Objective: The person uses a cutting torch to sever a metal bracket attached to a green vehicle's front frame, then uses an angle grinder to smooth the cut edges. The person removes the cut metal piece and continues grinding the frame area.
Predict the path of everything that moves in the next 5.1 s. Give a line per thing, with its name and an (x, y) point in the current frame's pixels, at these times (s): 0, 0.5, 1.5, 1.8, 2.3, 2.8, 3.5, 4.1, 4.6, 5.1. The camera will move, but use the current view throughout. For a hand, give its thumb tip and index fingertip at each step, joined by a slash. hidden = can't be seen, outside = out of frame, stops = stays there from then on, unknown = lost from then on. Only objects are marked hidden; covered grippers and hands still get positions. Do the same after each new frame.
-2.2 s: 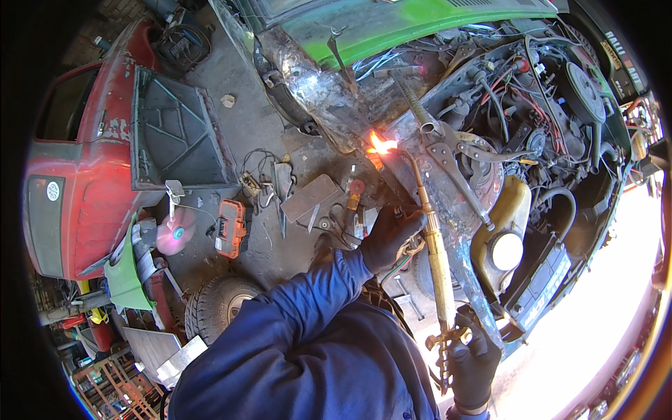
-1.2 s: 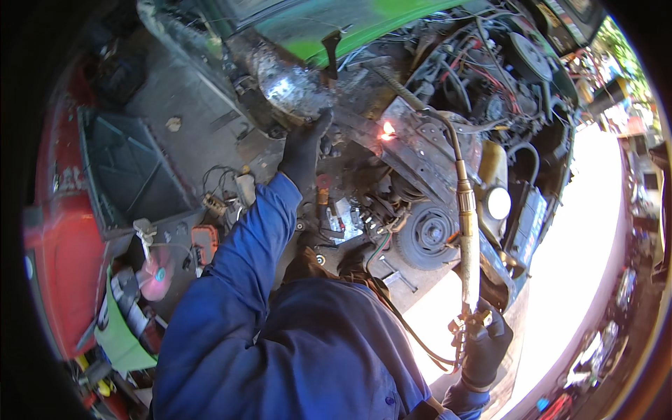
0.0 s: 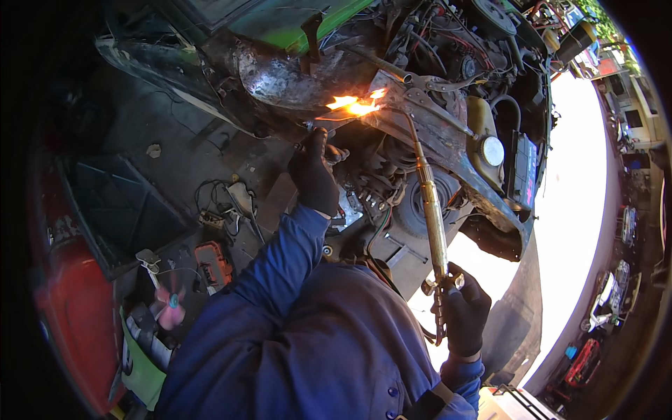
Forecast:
brass cutting torch: (433, 215) (434, 213) (433, 204) (433, 205) (436, 208) (385, 203) (342, 215) (378, 224) (520, 185) (504, 143)
dark metal bracket strip: (336, 119) (341, 123) (343, 123) (342, 125) (267, 149) (251, 233) hidden hidden hidden hidden
left hand: (322, 134)/(330, 138) (317, 140)/(328, 137) (311, 145)/(322, 139) (312, 147)/(323, 142) (248, 182)/(254, 176) (242, 237)/(254, 243) (269, 225)/(273, 227) (336, 223)/(337, 218) (353, 214)/(354, 206) (312, 211)/(311, 200)
right hand: (447, 287)/(447, 268) (449, 270)/(447, 256) (456, 261)/(453, 247) (456, 261)/(452, 248) (457, 275)/(455, 253) (402, 289)/(415, 248) (374, 302)/(386, 255) (414, 303)/(416, 273) (515, 259)/(519, 237) (512, 186)/(516, 174)

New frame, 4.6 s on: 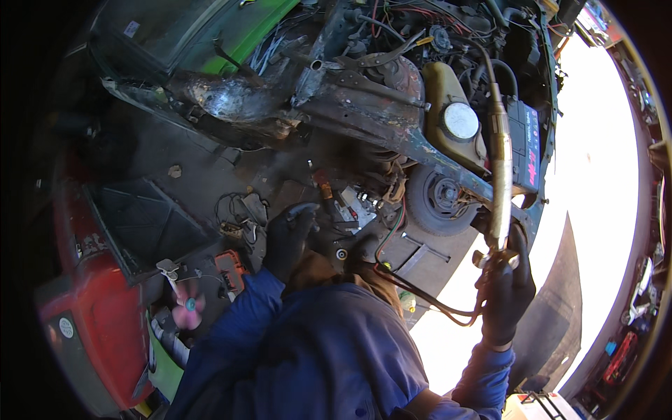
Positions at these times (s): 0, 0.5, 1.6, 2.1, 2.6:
brass cutting torch: (501, 157) (477, 109) (468, 80) hidden hidden
left hand: (311, 215)/(315, 207) (269, 215)/(271, 205) (185, 42)/(183, 30) (190, 42)/(187, 31) (185, 38)/(186, 30)
right hand: (501, 260)/(512, 229) (495, 162)/(499, 145) (495, 115)/(520, 101) (313, 69)/(310, 50) (304, 68)/(289, 56)

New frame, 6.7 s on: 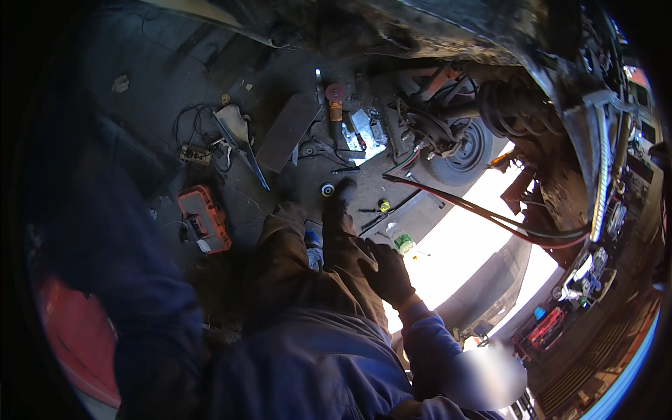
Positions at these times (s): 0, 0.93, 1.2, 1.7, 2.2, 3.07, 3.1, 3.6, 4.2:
orange angle grinder: (336, 110) (339, 113) (340, 108) (356, 126) (355, 228) (596, 326) (597, 318) (604, 331) hidden
left hand: (173, 17)/outside (292, 146)/(288, 135) (290, 148)/(289, 139) (293, 149)/(288, 135) (328, 253)/(333, 237) (263, 249)/(260, 241) (253, 244)/(252, 234) (240, 265)/(248, 245) (428, 333)/(448, 245)
right hand: (359, 263)/(365, 241) (334, 132)/(342, 126) (333, 121)/(341, 119) (348, 150)/(361, 140) (338, 240)/(342, 217) (570, 403)/(585, 324) (574, 398)/(592, 318) (568, 359)/(564, 283) (509, 408)/(500, 283)

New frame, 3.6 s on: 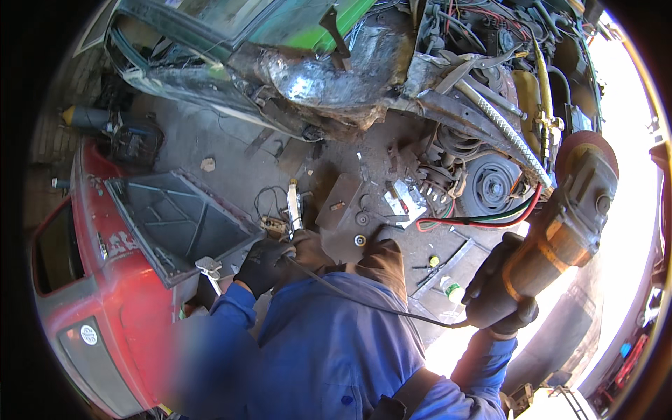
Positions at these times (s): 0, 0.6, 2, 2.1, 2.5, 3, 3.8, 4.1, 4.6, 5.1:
orange angle grinder: (551, 244) (340, 145) (346, 100) (348, 97) (355, 95) (361, 97) (363, 111) stops
left hand: (285, 260)/(291, 249) (326, 229)/(364, 209) (346, 187)/(366, 201) (346, 175)/(366, 188) (343, 155)/(365, 174) (342, 149)/(363, 167) (338, 141)/(361, 156) stops
right hand: (531, 302)/(502, 229) (355, 263)/(405, 227) (325, 207)/(388, 180) (315, 203)/(383, 187) (316, 176)/(377, 160) (315, 161)/(376, 148) (310, 153)/(374, 144) (309, 149)/(375, 140) (310, 150)/(374, 140) (308, 151)/(372, 146)

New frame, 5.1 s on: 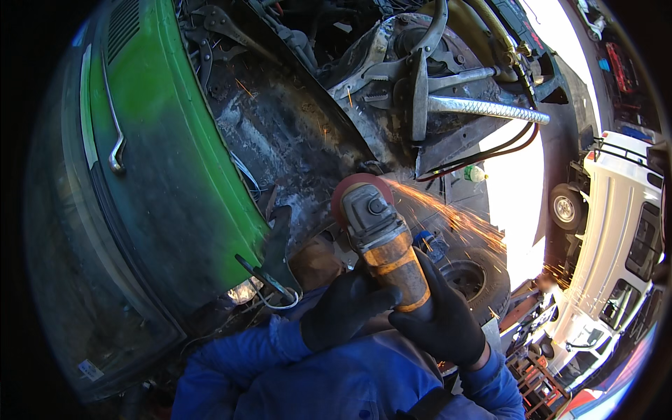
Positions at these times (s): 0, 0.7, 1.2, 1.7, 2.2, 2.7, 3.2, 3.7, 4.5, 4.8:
orange angle grinder: (388, 250) (387, 249) (390, 250) (385, 247) (387, 248) (384, 245) (385, 246) (379, 243) stops

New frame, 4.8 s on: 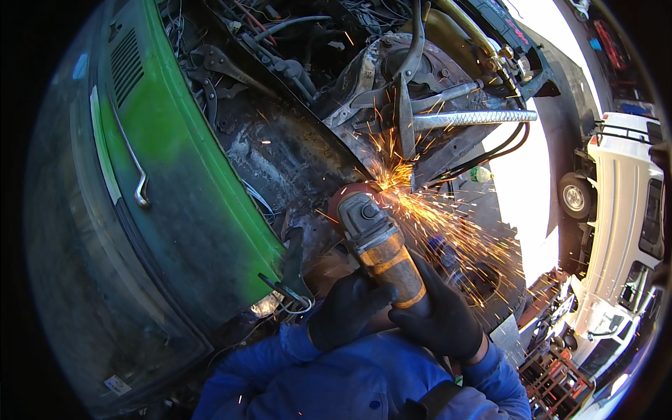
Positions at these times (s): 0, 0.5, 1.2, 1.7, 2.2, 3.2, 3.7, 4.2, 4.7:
orange angle grinder: (381, 251) (382, 250) (381, 249) (378, 258) (519, 232) (541, 237) (538, 224) (539, 226) (500, 262)
left hand: (395, 290)/(398, 268) (394, 291)/(397, 269) (395, 288)/(395, 264) (385, 304)/(384, 284) (375, 249)/(358, 234) (339, 189)/(335, 185) (353, 185)/(337, 186) (347, 224)/(336, 208) (413, 318)/(414, 295)
right hand: (393, 318)/(408, 250) (393, 319)/(408, 251) (393, 315)/(409, 248) (396, 325)/(407, 254) (499, 300)/(512, 246) (532, 289)/(533, 249) (530, 275)/(532, 241) (532, 276)/(537, 241) (487, 322)/(505, 276)

